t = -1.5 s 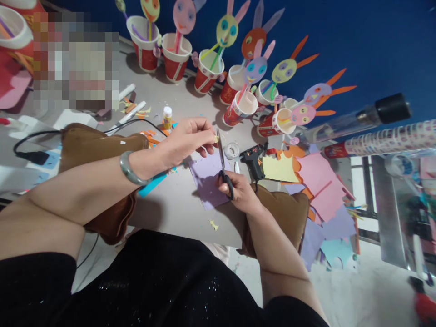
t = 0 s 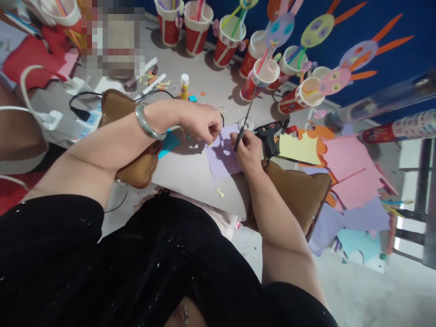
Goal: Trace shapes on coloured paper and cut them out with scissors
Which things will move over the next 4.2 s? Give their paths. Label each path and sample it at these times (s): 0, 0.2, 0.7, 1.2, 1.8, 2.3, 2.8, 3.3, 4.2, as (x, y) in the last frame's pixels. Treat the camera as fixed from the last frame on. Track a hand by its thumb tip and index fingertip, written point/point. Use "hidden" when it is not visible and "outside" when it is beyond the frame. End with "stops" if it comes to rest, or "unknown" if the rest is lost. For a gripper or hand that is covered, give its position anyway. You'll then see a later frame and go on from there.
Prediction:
black-handled scissors: (242, 133) (239, 133) (235, 133) (232, 133) (206, 157) (237, 141) (345, 119) (220, 154) (227, 144)
small yellow paper cutout: (200, 137) (193, 145) (178, 163) stops
lilac paper sheet: (223, 154) (223, 154) (223, 154) (223, 154) (221, 141) (232, 144) (296, 119) (228, 146) (225, 158)
turquoise paper sheet: (168, 144) (168, 144) (168, 144) (163, 135) (143, 133) (166, 139) (173, 138) (173, 138) (163, 129)
left hand: (206, 142)/(208, 143) (188, 151)/(190, 153) (171, 150)/(175, 151) (157, 144)/(164, 130) (143, 132)/(136, 123) (161, 144)/(161, 137) unknown
right hand: (228, 130)/(236, 144) (226, 130)/(236, 145) (221, 133)/(233, 146) (218, 138)/(233, 148) (212, 163)/(218, 158) (230, 152)/(242, 149) (293, 130)/(307, 131) (227, 161)/(234, 158) (226, 154)/(237, 153)

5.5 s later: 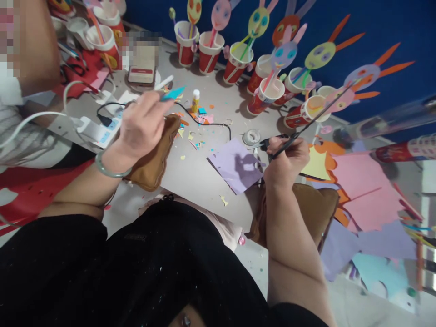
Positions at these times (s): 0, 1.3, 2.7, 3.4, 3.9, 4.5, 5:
black-handled scissors: (300, 134) (280, 138) (278, 136) (277, 136) (275, 136) (308, 140) (239, 140)
turquoise paper sheet: (173, 94) (186, 125) stops
left hand: (160, 110)/(170, 105) (165, 137)/(168, 127) (171, 140)/(173, 144) (171, 142)/(177, 139) (182, 146)/(180, 140) (213, 146)/(209, 147) unknown
right hand: (271, 136)/(280, 145) (260, 137)/(271, 148) (256, 138)/(269, 148) (257, 138)/(269, 148) (254, 138)/(267, 148) (283, 132)/(285, 146) (238, 150)/(245, 152)

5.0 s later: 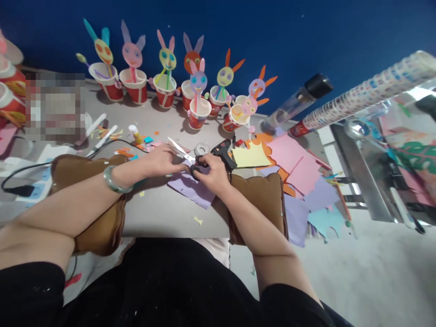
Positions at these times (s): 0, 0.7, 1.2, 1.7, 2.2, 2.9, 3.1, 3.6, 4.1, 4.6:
black-handled scissors: (189, 160) (176, 156) (175, 156) (185, 168) (183, 166) (173, 144) (165, 136) (182, 155) (182, 166) (186, 172)
lilac paper sheet: (193, 187) (193, 187) (193, 187) (193, 187) (193, 187) (197, 153) (196, 140) (198, 158) (194, 157) (194, 159)
yellow paper sheet: (251, 156) (251, 156) (247, 153) (281, 146) (257, 166) (243, 166) (241, 170) (233, 174) (202, 189) (207, 193)
right hand: (192, 169)/(198, 169) (181, 174)/(184, 169) (244, 167)/(243, 167) (299, 161)/(298, 164) (267, 180)/(267, 180) (251, 183)/(250, 183) (248, 187)/(246, 186) (234, 193)/(232, 195) (198, 197)/(201, 195) (218, 142)/(219, 131)

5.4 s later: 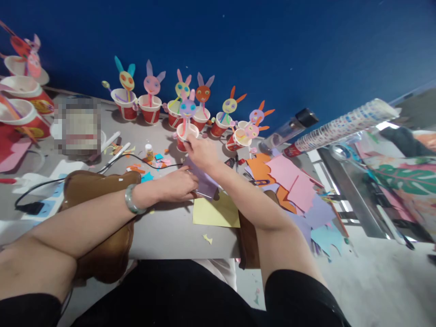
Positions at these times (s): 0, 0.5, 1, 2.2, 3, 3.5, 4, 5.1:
cup with blue-faced, pink-eared paper rabbit: (186, 137) (179, 132) stops
cup with yellow-faced, orange-eared paper rabbit: (220, 125) (220, 125) (220, 125) (220, 125) (224, 117) (218, 126) stops
right hand: (185, 142)/(187, 141) (176, 139)/(177, 127) (235, 140)/(240, 141) (225, 150)/(225, 147) (224, 122)/(227, 124) (219, 126)/(222, 130) (210, 151)/(210, 150) (211, 148)/(211, 146)

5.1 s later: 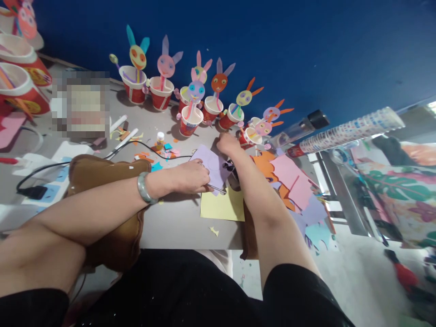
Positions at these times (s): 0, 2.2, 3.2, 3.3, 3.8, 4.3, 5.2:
black-handled scissors: (213, 187) (202, 158) (276, 200) (286, 214) (286, 217) (287, 227) (287, 227)
lilac paper sheet: (211, 167) (211, 167) (211, 167) (211, 167) (210, 169) (225, 177) (265, 182)
left hand: (210, 190)/(199, 185) (217, 143)/(204, 166) (204, 178)/(203, 173) (201, 178)/(201, 173) (195, 175)/(191, 178) (214, 183)/(213, 186) (215, 256)/(221, 219)
right hand: (219, 141)/(218, 139) (218, 228)/(213, 223) (273, 210)/(277, 218) (282, 219)/(286, 227) (281, 216)/(290, 224) (233, 189)/(230, 175) (276, 201)/(275, 189)

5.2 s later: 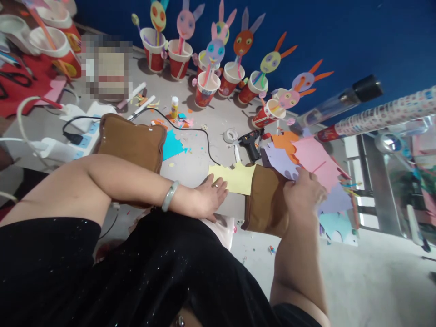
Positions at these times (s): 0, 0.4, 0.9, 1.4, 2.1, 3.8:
yellow paper sheet: (232, 178) (221, 178) (213, 173) (210, 172) (201, 175) (199, 176)
small red cap: (267, 135) (267, 135) (267, 137) (267, 138) (219, 170) (213, 173)
left hand: (217, 220)/(228, 190) (212, 217)/(221, 191) (210, 208)/(211, 186) (209, 205)/(215, 181) (202, 195)/(203, 197) (203, 187)/(204, 190)
right hand: (291, 181)/(292, 169) (246, 167)/(235, 157) (266, 150)/(260, 139) (266, 137)/(264, 138) (218, 173)/(216, 171) unknown

